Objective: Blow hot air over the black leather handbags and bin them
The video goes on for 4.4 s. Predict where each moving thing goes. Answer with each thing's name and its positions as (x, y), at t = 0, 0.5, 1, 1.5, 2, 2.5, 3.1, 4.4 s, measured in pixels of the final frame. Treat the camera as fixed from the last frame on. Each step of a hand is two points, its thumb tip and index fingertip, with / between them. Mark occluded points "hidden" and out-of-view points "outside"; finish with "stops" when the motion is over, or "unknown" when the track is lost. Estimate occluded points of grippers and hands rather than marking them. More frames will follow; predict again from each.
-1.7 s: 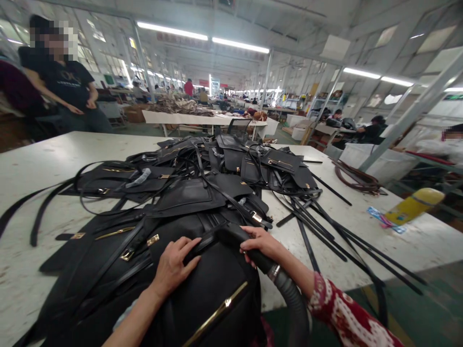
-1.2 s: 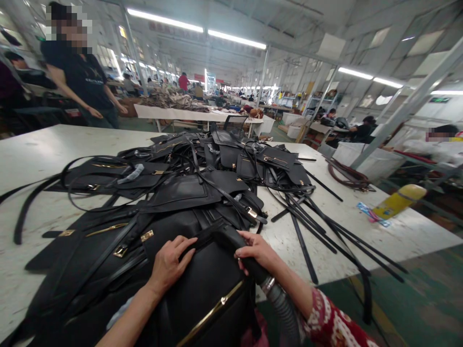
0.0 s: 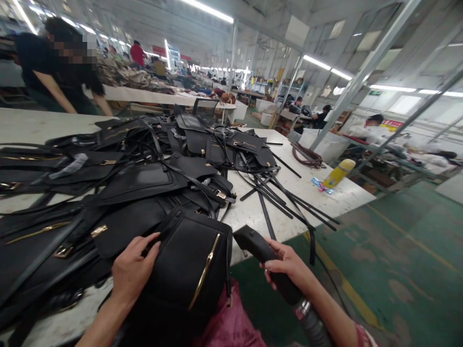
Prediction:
black hot air nozzle with hose: (268, 258) (234, 257) (228, 234) (196, 240) (178, 212) (237, 219) (208, 252) (135, 296)
black leather handbag with gold zipper: (184, 275) (160, 275) (160, 280) (164, 283) (159, 285) (152, 273) (144, 259) (130, 261)
left hand: (154, 244)/(153, 235) (120, 256)/(120, 245) (119, 263)/(118, 252) (125, 273)/(126, 262) (124, 278)/(117, 268) unknown
right hand: (266, 265)/(258, 238) (233, 268)/(224, 242) (223, 240)/(222, 217) (189, 249)/(186, 223) (165, 218)/(172, 194) (230, 226)/(236, 200) (204, 262)/(201, 236) (123, 329)/(132, 261)

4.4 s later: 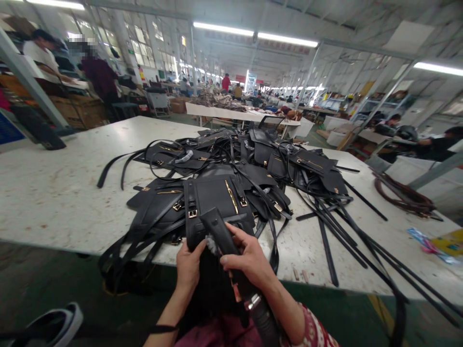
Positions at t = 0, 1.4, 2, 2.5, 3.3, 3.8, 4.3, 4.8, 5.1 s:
black hot air nozzle with hose: (226, 249) (280, 269) (305, 281) (310, 289) (294, 280) (285, 274) (280, 272) (304, 284) (304, 288)
black leather handbag with gold zipper: (213, 227) (241, 222) (240, 218) (240, 216) (236, 228) (235, 229) (232, 227) (235, 228) (235, 229)
left hand: (204, 241)/(199, 233) (244, 255)/(256, 237) (259, 252)/(261, 253) (263, 244)/(260, 248) (248, 262)/(249, 268) (246, 261)/(248, 268) (243, 260)/(247, 265) (249, 272)/(254, 265) (250, 268)/(249, 272)
right hand: (222, 264)/(224, 225) (284, 287)/(271, 265) (304, 296)/(298, 261) (309, 308)/(305, 268) (294, 293)/(277, 262) (293, 291)/(271, 261) (290, 289)/(269, 261) (313, 304)/(294, 266) (312, 311)/(293, 268)

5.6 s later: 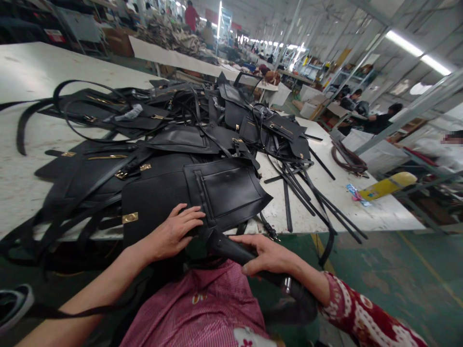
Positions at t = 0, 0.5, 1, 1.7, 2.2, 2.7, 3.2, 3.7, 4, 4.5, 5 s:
black hot air nozzle with hose: (239, 254) (233, 256) (236, 241) (232, 246) (236, 248) (286, 223) (300, 228) (287, 234) (282, 218) (271, 211) (254, 167)
black leather handbag with gold zipper: (195, 198) (193, 200) (194, 200) (195, 196) (192, 196) (191, 200) (188, 199) (187, 209) (187, 208) (185, 210) (184, 213)
left hand: (189, 234)/(204, 227) (186, 239)/(204, 223) (196, 237)/(208, 229) (206, 221)/(212, 225) (205, 226)/(205, 230) (251, 220)/(253, 205) (256, 205)/(257, 208) (256, 226)/(257, 229) (255, 228)/(256, 230) (252, 228)/(253, 232) (247, 222)/(252, 223)
right hand: (246, 275)/(227, 241) (235, 279)/(228, 240) (232, 264)/(235, 228) (231, 271)/(231, 233) (240, 277)/(232, 238) (280, 229)/(285, 208) (298, 238)/(303, 216) (288, 240)/(280, 220) (279, 218)/(272, 206) (266, 209)/(260, 197) (250, 164)/(249, 157)

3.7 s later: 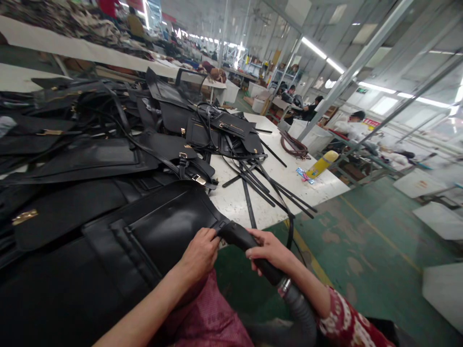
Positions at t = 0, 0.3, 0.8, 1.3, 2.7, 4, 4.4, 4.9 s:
black hot air nozzle with hose: (248, 246) (240, 230) (229, 224) (201, 181) (198, 199) (110, 287) (206, 232) (275, 241)
black leather handbag with gold zipper: (116, 260) (114, 260) (113, 263) (109, 269) (127, 283) (142, 296) (61, 304) (186, 228)
left hand: (218, 245)/(221, 247) (217, 247)/(219, 248) (213, 249)/(216, 252) (206, 245)/(212, 244) (180, 193)/(186, 184) (96, 285)/(106, 276) (22, 227)/(45, 224) (217, 247)/(218, 246)
right hand: (249, 254)/(240, 231) (237, 231)/(230, 218) (222, 225)/(216, 212) (193, 180)/(194, 169) (191, 204)/(198, 191) (100, 323)/(105, 262) (199, 265)/(210, 215) (272, 270)/(279, 233)

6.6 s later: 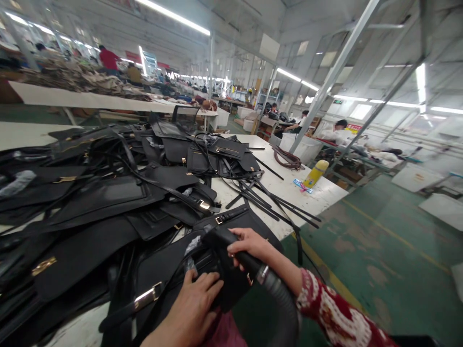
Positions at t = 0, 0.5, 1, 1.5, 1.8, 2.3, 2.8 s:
black hot air nozzle with hose: (235, 251) (221, 236) (313, 264) (293, 248) (269, 219) (269, 222) (247, 212)
black leather handbag with gold zipper: (199, 262) (205, 254) (208, 255) (205, 251) (205, 256) (204, 257) (196, 270)
left hand: (212, 313)/(230, 287) (220, 283)/(227, 279) (229, 258)/(233, 240) (228, 259)/(234, 242) (229, 263)/(234, 243) (229, 266)/(234, 244) (194, 254)/(189, 240)
right hand: (230, 252)/(222, 236) (213, 243)/(218, 216) (312, 263)/(307, 251) (289, 243)/(282, 236) (259, 210)/(258, 209) (264, 217)/(262, 214) (242, 212)/(244, 204)

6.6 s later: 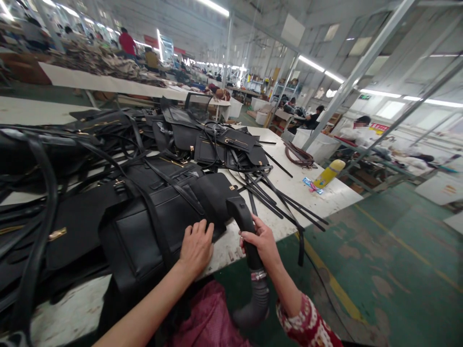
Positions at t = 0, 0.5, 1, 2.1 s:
black hot air nozzle with hose: (246, 229) (242, 246) (239, 243) (203, 202)
black leather handbag with straps: (166, 224) (164, 224) (164, 227) (173, 248)
left hand: (209, 243)/(215, 227) (210, 228)/(217, 221) (214, 231)/(221, 228) (206, 260)/(210, 242)
right hand: (242, 235)/(245, 214) (242, 259)/(239, 233) (239, 258)/(238, 226) (197, 209)/(197, 198)

